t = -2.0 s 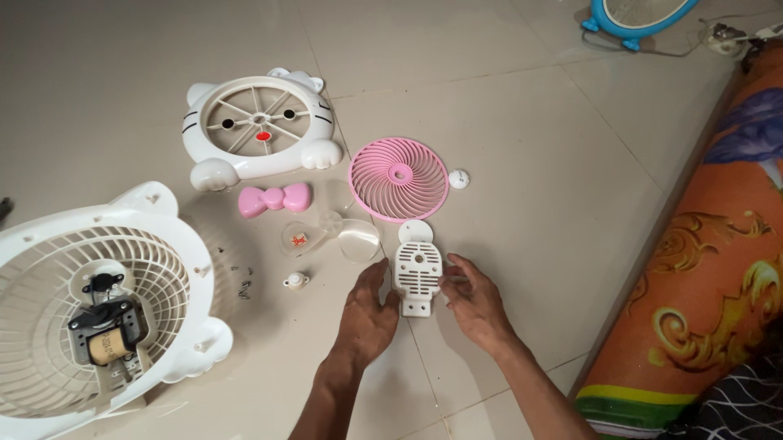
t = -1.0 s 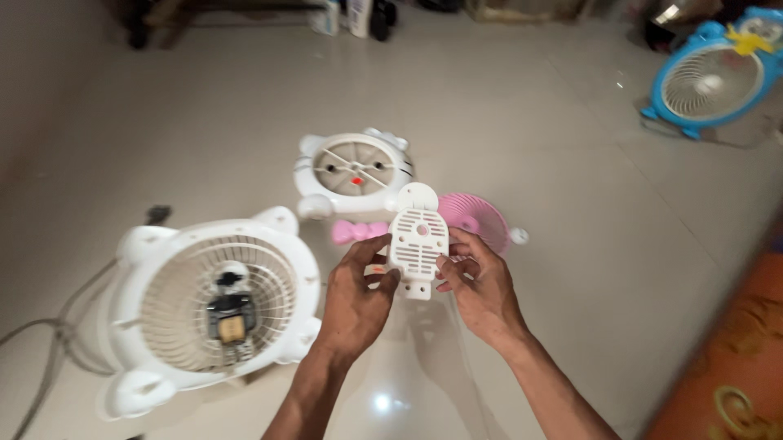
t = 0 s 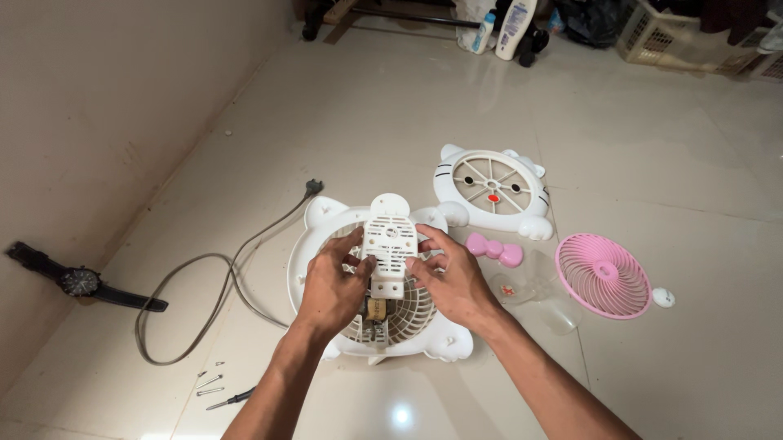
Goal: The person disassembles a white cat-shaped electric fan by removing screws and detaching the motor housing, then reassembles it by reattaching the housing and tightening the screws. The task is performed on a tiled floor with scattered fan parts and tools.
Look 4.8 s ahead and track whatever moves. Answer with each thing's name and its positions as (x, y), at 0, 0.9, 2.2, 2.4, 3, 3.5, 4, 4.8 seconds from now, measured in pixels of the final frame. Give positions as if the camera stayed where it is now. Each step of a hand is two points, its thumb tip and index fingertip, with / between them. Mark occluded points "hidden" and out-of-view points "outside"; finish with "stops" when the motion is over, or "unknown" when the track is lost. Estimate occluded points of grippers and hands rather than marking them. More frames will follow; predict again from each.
white slotted motor cover: (389, 246) (380, 279) (375, 285) (375, 285) (374, 286) (376, 286) (374, 289) (361, 290)
left hand: (371, 260)/(362, 229) (363, 293)/(353, 262) (362, 315)/(351, 272) (354, 314)/(354, 273) (355, 314)/(352, 274) (362, 321)/(352, 271) (368, 328)/(350, 271) (350, 313)/(341, 289)
right hand: (408, 263)/(414, 229) (397, 295)/(400, 263) (388, 303)/(391, 265) (391, 305)/(389, 267) (391, 306)/(389, 267) (376, 331)/(394, 263) (377, 331)/(397, 262) (386, 314)/(399, 266)

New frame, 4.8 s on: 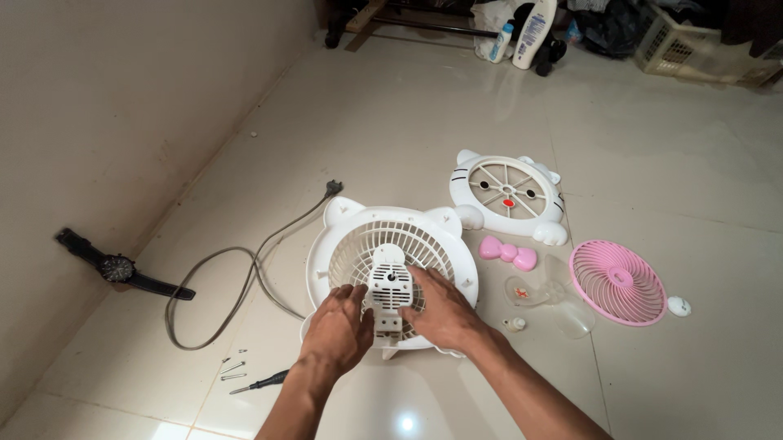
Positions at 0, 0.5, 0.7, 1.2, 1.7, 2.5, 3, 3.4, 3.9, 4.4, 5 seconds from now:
long silver screw: (234, 367) (234, 367) (234, 367) (234, 367) (230, 371) (212, 343) (312, 255) (420, 256) (408, 285) (406, 289) (400, 292)
left hand: (369, 310)/(360, 288) (201, 313)/(201, 289) (124, 334)/(123, 316) (138, 393)/(140, 382) (170, 400)/(171, 386) (144, 356)/(148, 351) (262, 272)/(266, 265) (359, 279)/(366, 262) (360, 297)/(366, 278) (360, 299)/(365, 284) (358, 300)/(365, 286)
right hand: (404, 312)/(417, 267) (314, 282)/(318, 255) (232, 312)/(233, 295) (190, 373)/(191, 368) (203, 373)/(202, 367) (183, 352)/(185, 352) (303, 261)/(302, 254) (414, 261)/(411, 258) (410, 282)/(407, 279) (409, 283)/(408, 283) (402, 288)/(403, 288)

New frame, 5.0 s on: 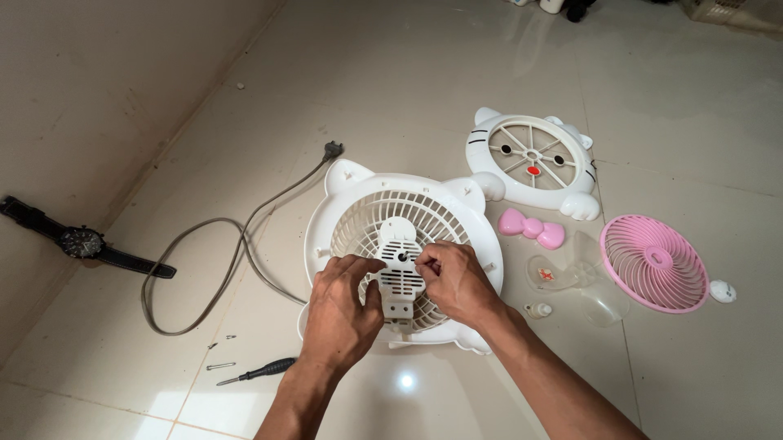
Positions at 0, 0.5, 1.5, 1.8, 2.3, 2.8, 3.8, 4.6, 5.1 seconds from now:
long silver screw: (220, 365) (220, 365) (220, 365) (220, 365) (205, 369) (192, 343) (385, 232) (391, 266) (391, 273)
left hand: (372, 285)/(380, 268) (372, 287)/(380, 270) (129, 325)/(129, 306) (102, 373)/(110, 355) (123, 399)/(135, 385) (125, 372)/(135, 360) (385, 241)/(383, 243) (392, 268)/(393, 263) (386, 273)/(393, 277)
right hand: (421, 269)/(422, 269) (416, 268)/(428, 273) (202, 305)/(205, 298) (162, 365)/(163, 358) (180, 384)/(187, 377) (155, 360)/(153, 358) (463, 237)/(449, 233) (453, 266)/(443, 260) (450, 272)/(441, 266)

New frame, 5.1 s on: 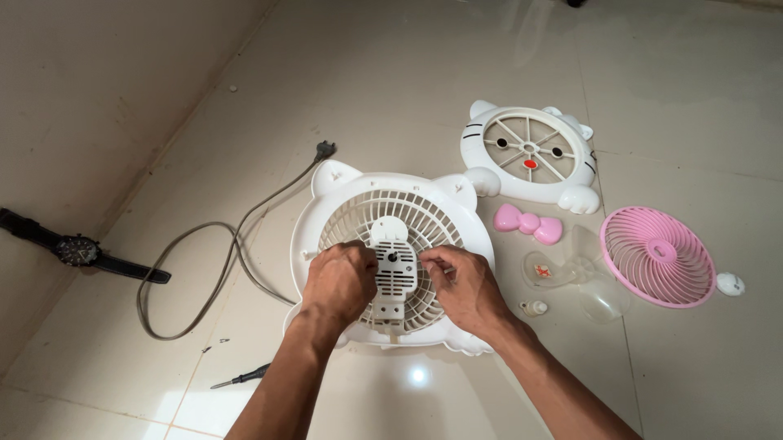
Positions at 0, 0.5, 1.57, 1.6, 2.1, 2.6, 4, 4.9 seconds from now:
short screw: (206, 350) (206, 350) (206, 350) (206, 350) (206, 343) hidden (367, 196) (386, 221)
short screw: (224, 340) (224, 340) (224, 340) (224, 340) (232, 331) hidden (424, 208) (404, 239)
left hand: (366, 268)/(373, 271) (348, 259)/(356, 245) (131, 369)/(134, 351) (132, 369)/(134, 350) (158, 361)/(161, 349) (153, 358)/(157, 352) (357, 192)/(358, 196) (376, 219)/(382, 211)
right hand: (430, 266)/(421, 259) (422, 265)/(416, 256) (180, 358)/(184, 349) (183, 356)/(186, 348) (178, 348)/(183, 340) (176, 348)/(177, 347) (429, 207)/(426, 206) (408, 228)/(404, 231)

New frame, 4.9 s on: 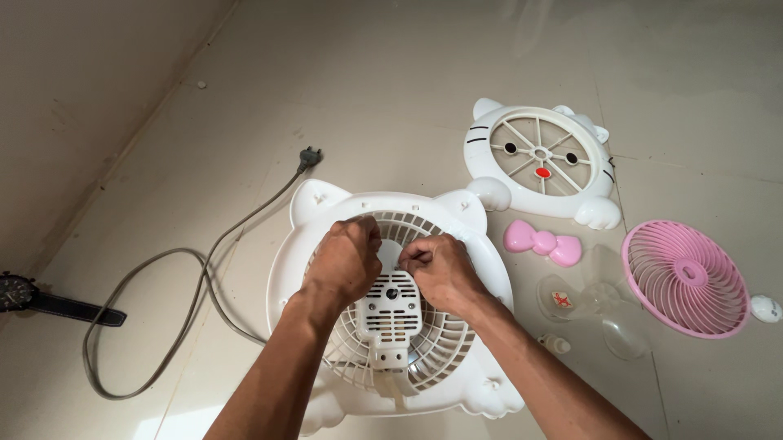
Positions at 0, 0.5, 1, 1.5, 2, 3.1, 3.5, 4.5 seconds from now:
left hand: (367, 254)/(373, 244) (369, 258)/(372, 245) (375, 250)/(374, 245) (370, 258)/(374, 247) (370, 257)/(375, 245) (370, 257)/(378, 243) (373, 259)/(377, 243) (172, 310)/(181, 272)
right hand: (405, 265)/(401, 267) (411, 267)/(405, 270) (408, 263)/(405, 267) (412, 270)/(407, 271) (413, 265)/(404, 268) (403, 265)/(409, 273) (401, 265)/(408, 266) (279, 315)/(289, 285)

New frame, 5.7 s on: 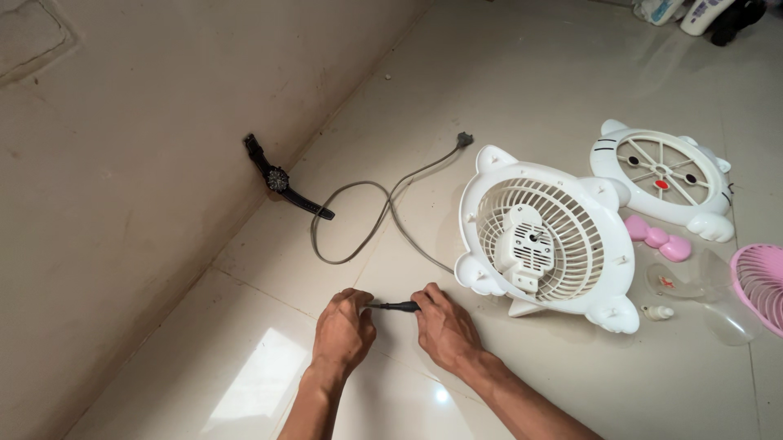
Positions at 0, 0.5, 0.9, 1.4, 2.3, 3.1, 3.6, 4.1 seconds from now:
black-handled screwdriver: (400, 307) (407, 285) (587, 236) (702, 187) (606, 229) (603, 231) (592, 238) (585, 244)
left hand: (364, 312)/(368, 299) (347, 278)/(361, 269) (519, 233)/(519, 238) (637, 203)/(636, 200) (542, 251)/(544, 229) (539, 256)/(540, 230) (534, 260)/(539, 234) (535, 263)/(543, 236)
right hand: (420, 314)/(416, 301) (423, 297)/(422, 280) (607, 240)/(600, 227) (699, 192)/(694, 177) (616, 238)/(614, 220) (612, 238)/(610, 223) (606, 226)/(598, 223) (599, 230)/(601, 236)

